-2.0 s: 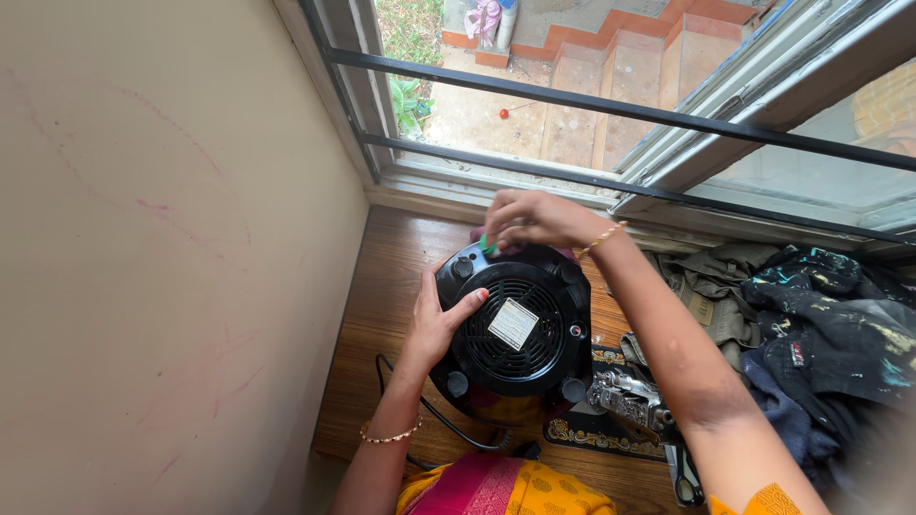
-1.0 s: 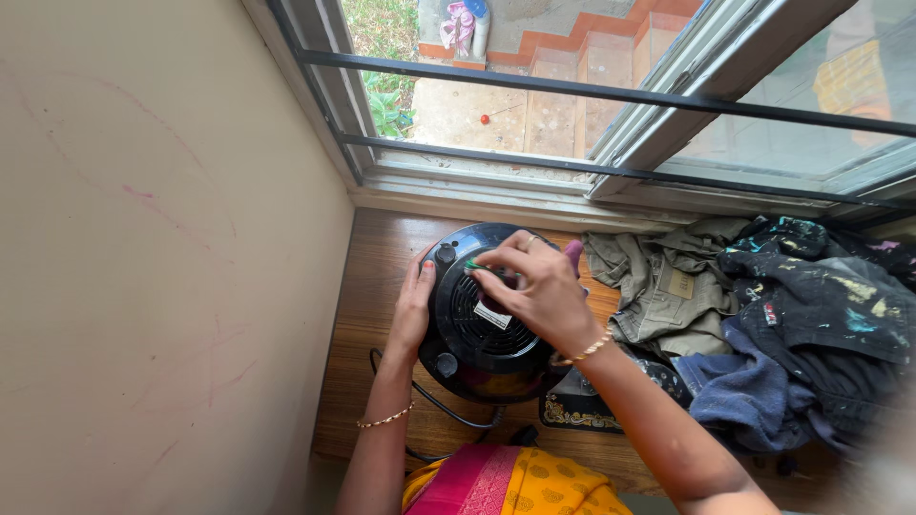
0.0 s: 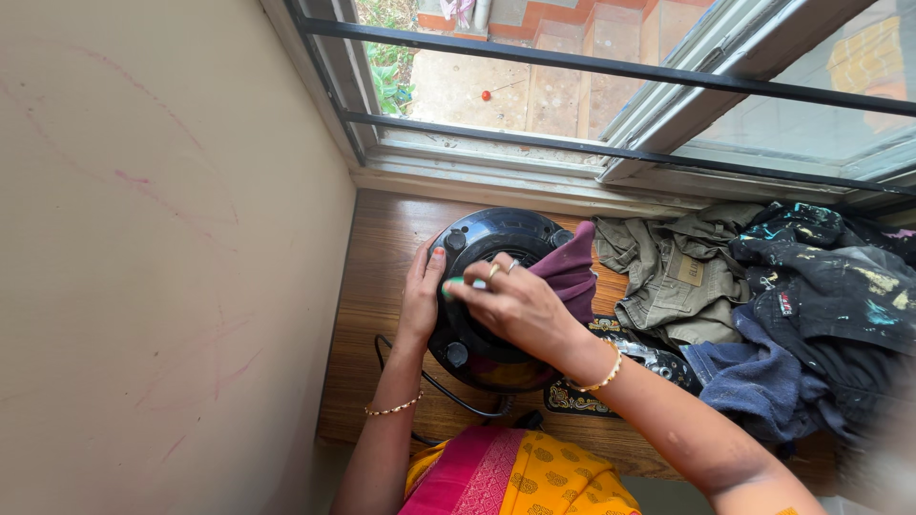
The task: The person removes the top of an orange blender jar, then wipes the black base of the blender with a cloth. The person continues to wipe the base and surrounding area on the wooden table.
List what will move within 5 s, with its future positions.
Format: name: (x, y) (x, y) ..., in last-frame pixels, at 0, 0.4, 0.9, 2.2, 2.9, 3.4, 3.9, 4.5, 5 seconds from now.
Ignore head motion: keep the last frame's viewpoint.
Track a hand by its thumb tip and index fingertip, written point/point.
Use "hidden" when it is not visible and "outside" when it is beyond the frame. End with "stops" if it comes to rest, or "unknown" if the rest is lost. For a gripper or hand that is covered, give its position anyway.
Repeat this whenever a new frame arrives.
maroon cloth with green trim: (567, 275) (581, 251) (573, 269) (572, 289) (563, 294) (566, 354) (579, 325) (607, 320) (606, 284)
left hand: (437, 248)/(448, 233) (436, 248)/(448, 234) (439, 250)/(448, 233) (439, 254)/(450, 241) (441, 252)/(451, 238) (449, 251)/(460, 240) (452, 252)/(458, 238) (448, 252)/(457, 240) (459, 256)/(455, 241)
right hand: (469, 302)/(449, 284) (507, 255)/(501, 235) (484, 276)/(466, 251) (477, 332)/(448, 316) (576, 309)/(566, 290) (560, 382)/(549, 374) (591, 336)/(583, 329) (610, 307)/(610, 298) (606, 246)/(605, 235)

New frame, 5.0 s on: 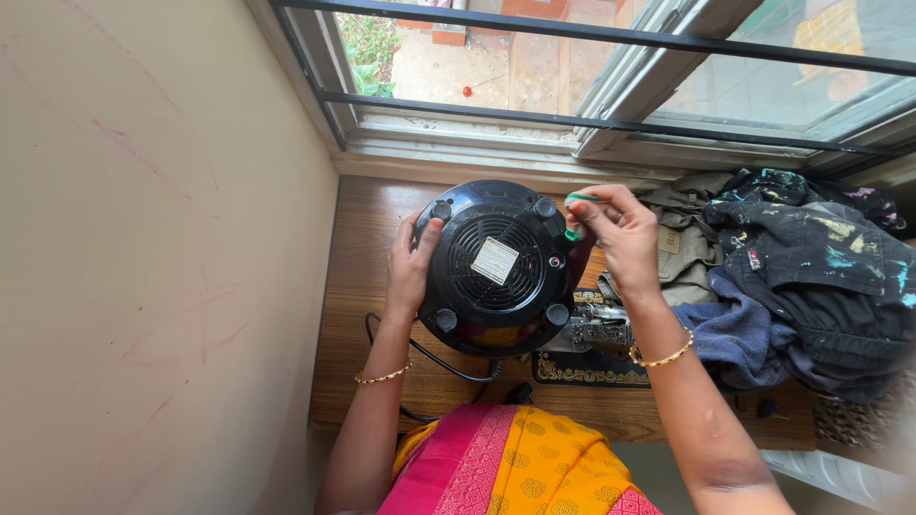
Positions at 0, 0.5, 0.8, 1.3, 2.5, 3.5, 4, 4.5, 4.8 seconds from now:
maroon cloth with green trim: (578, 240) (561, 240) (550, 248) (553, 258) (550, 263) (545, 264) stops
left hand: (435, 223)/(432, 213) (443, 228)/(433, 212) (438, 225)/(432, 211) (435, 223)/(433, 212) (442, 260)/(444, 252) (432, 252)/(456, 260) (422, 249)/(440, 249) (434, 267)/(456, 269) (433, 247)/(455, 255)
right hand: (576, 202)/(574, 193) (476, 236)/(474, 225) (455, 264)/(455, 252) (463, 287)/(457, 281) (554, 245)/(558, 233) (547, 249)/(550, 239) stops

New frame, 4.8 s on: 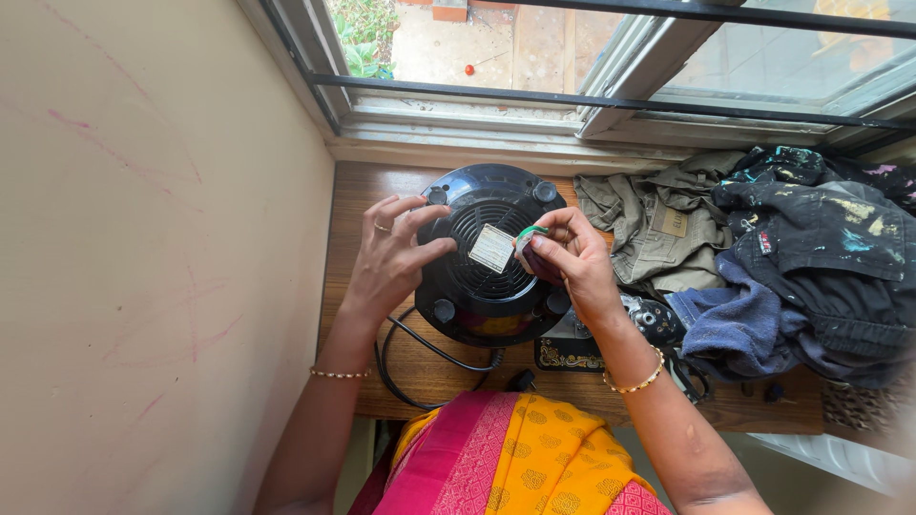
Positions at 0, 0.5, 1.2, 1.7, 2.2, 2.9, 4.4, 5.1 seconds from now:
maroon cloth with green trim: (538, 255) (537, 254) (534, 255) (536, 256) (534, 255) (534, 256) (578, 239) (559, 225)
left hand: (425, 237)/(447, 245) (427, 241)/(450, 255) (394, 249)/(393, 227) (349, 236)/(353, 236) (379, 239)/(359, 227) (360, 235)/(355, 223) (372, 248)/(381, 265) (437, 246)/(409, 209)
right hand: (538, 238)/(541, 227) (537, 239)/(539, 226) (536, 238)/(539, 227) (536, 238)/(539, 227) (536, 238)/(539, 227) (534, 239)/(537, 228) (591, 210)/(605, 211) (490, 245)/(482, 231)

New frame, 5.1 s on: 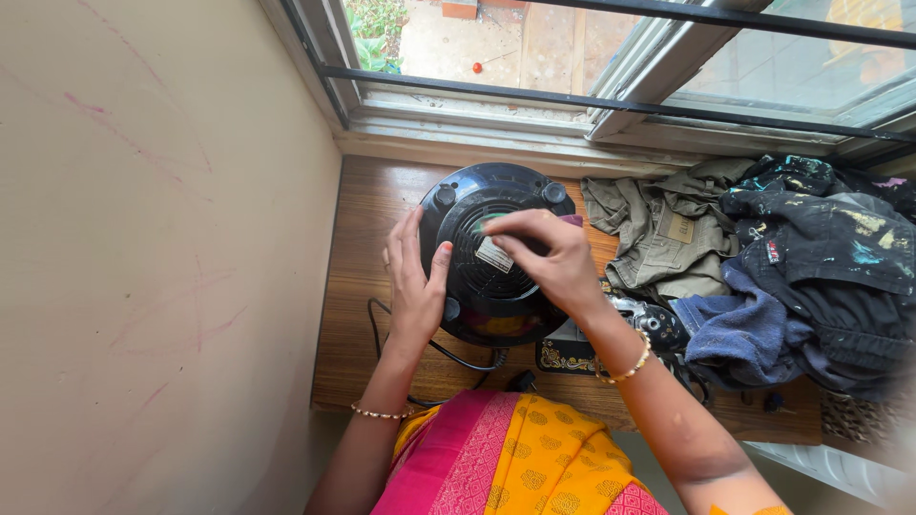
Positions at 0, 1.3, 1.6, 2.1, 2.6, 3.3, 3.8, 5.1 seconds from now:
maroon cloth with green trim: (570, 225) (556, 243) (574, 250) (559, 272) (569, 255) (563, 242) (554, 252) (538, 294)
right hand: (499, 243)/(491, 229) (490, 266)/(451, 244) (520, 250)/(494, 216) (520, 310)/(509, 297) (540, 285)/(502, 238) (524, 262)/(483, 222) (526, 301)/(474, 287) (540, 293)/(534, 286)

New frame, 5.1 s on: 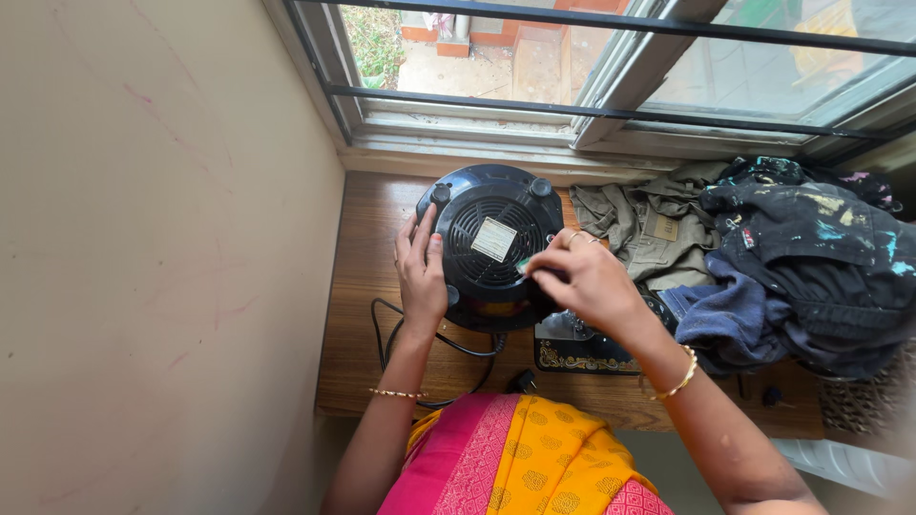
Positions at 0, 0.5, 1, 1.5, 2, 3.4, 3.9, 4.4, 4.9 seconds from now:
maroon cloth with green trim: (538, 279) (589, 296) (551, 372) (498, 364) (464, 364) (534, 338) (527, 335) (520, 333) (520, 330)
left hand: (435, 235)/(434, 208) (453, 279)/(436, 287) (541, 410)/(540, 363) (473, 353)/(486, 347) (402, 352)/(415, 331) (445, 313)/(428, 279) (447, 319)/(438, 308) (432, 311)/(430, 295) (427, 320)/(419, 317)
right hand: (540, 278)/(534, 272) (638, 289)/(634, 282) (603, 336)/(588, 325) (531, 361)/(507, 323) (519, 406)/(511, 368) (497, 315)/(468, 275) (487, 319)/(463, 288) stops

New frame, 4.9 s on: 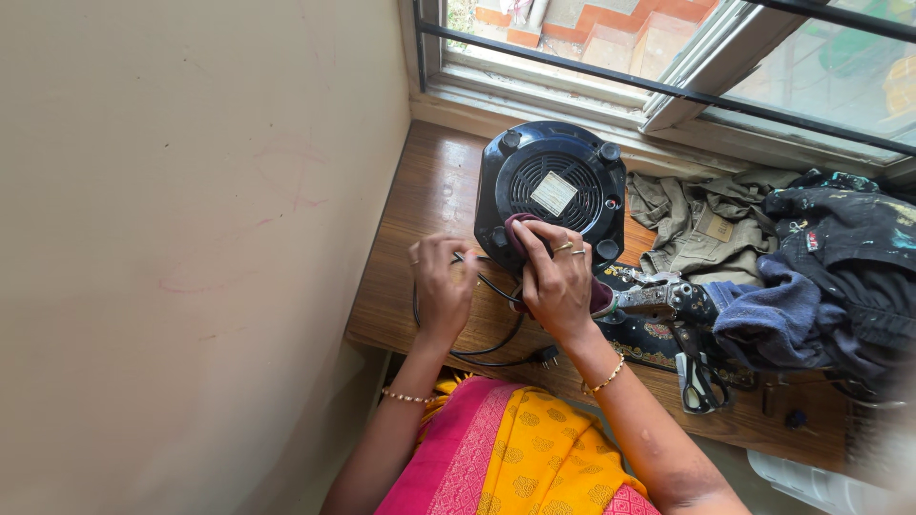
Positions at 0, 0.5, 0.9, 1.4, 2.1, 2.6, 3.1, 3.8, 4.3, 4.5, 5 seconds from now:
maroon cloth with green trim: (563, 272) (560, 273) (562, 272) (561, 273) (538, 256) stops
left hand: (470, 255)/(462, 252) (492, 260)/(480, 240) (492, 245)/(487, 239) (483, 229)/(476, 230) (479, 212)/(483, 215) (468, 227)/(471, 230) (481, 237)/(482, 233) (498, 218)/(494, 221) (486, 224)/(489, 231) (483, 223)/(484, 228) (497, 221)/(503, 224)
right hand: (531, 259)/(517, 222) (531, 258)/(517, 222) (532, 256)/(519, 222) (532, 257)/(519, 223) (550, 266)/(538, 242) (549, 264)/(536, 241) (548, 265)/(537, 241) (549, 267)/(538, 243) (549, 267)/(538, 243) (549, 267)/(538, 243) (553, 267)/(541, 250)

